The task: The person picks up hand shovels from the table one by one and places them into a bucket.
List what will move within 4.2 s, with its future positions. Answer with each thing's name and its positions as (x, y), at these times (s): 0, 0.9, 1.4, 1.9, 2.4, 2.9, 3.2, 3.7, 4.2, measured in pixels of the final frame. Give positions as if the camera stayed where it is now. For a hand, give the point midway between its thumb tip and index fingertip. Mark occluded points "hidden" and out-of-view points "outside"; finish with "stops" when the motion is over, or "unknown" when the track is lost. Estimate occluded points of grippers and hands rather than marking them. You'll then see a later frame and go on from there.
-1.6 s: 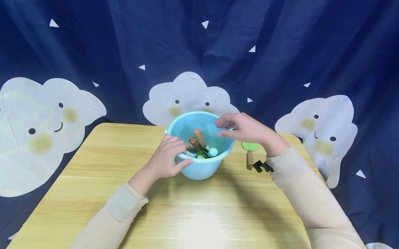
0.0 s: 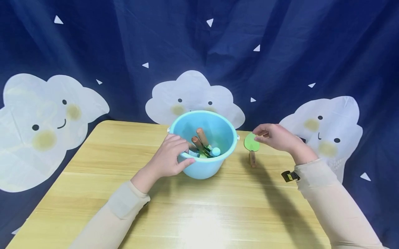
right hand: (254, 138) (254, 151) (252, 159) (252, 163) (250, 162) (249, 163) (248, 164) (247, 163) (246, 161)

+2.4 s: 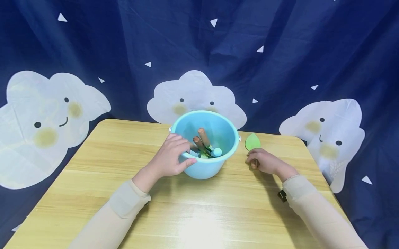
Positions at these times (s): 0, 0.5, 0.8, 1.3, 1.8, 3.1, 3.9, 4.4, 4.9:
right hand: (251, 163) (250, 165) (249, 165) (248, 164) (247, 162) (245, 155) (244, 149) stops

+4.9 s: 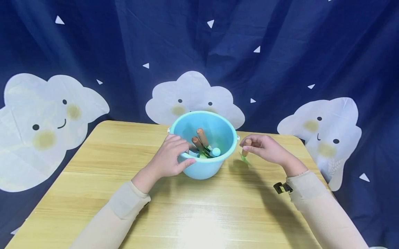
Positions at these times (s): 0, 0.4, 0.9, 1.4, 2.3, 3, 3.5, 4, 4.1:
pointed green hand shovel with wooden handle: (246, 151) (245, 154) (245, 155) (246, 155) (254, 148) (264, 138) (267, 129) (262, 118) hidden
right hand: (243, 148) (244, 148) (245, 149) (246, 149) (254, 139) (265, 127) (270, 116) (268, 103) unknown

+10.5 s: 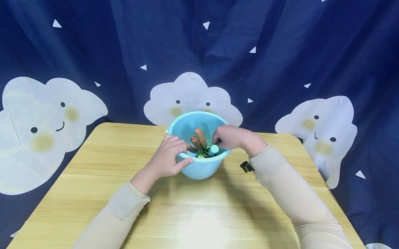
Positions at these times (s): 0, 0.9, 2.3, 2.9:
right hand: (218, 147) (217, 144) (220, 158) (220, 158)

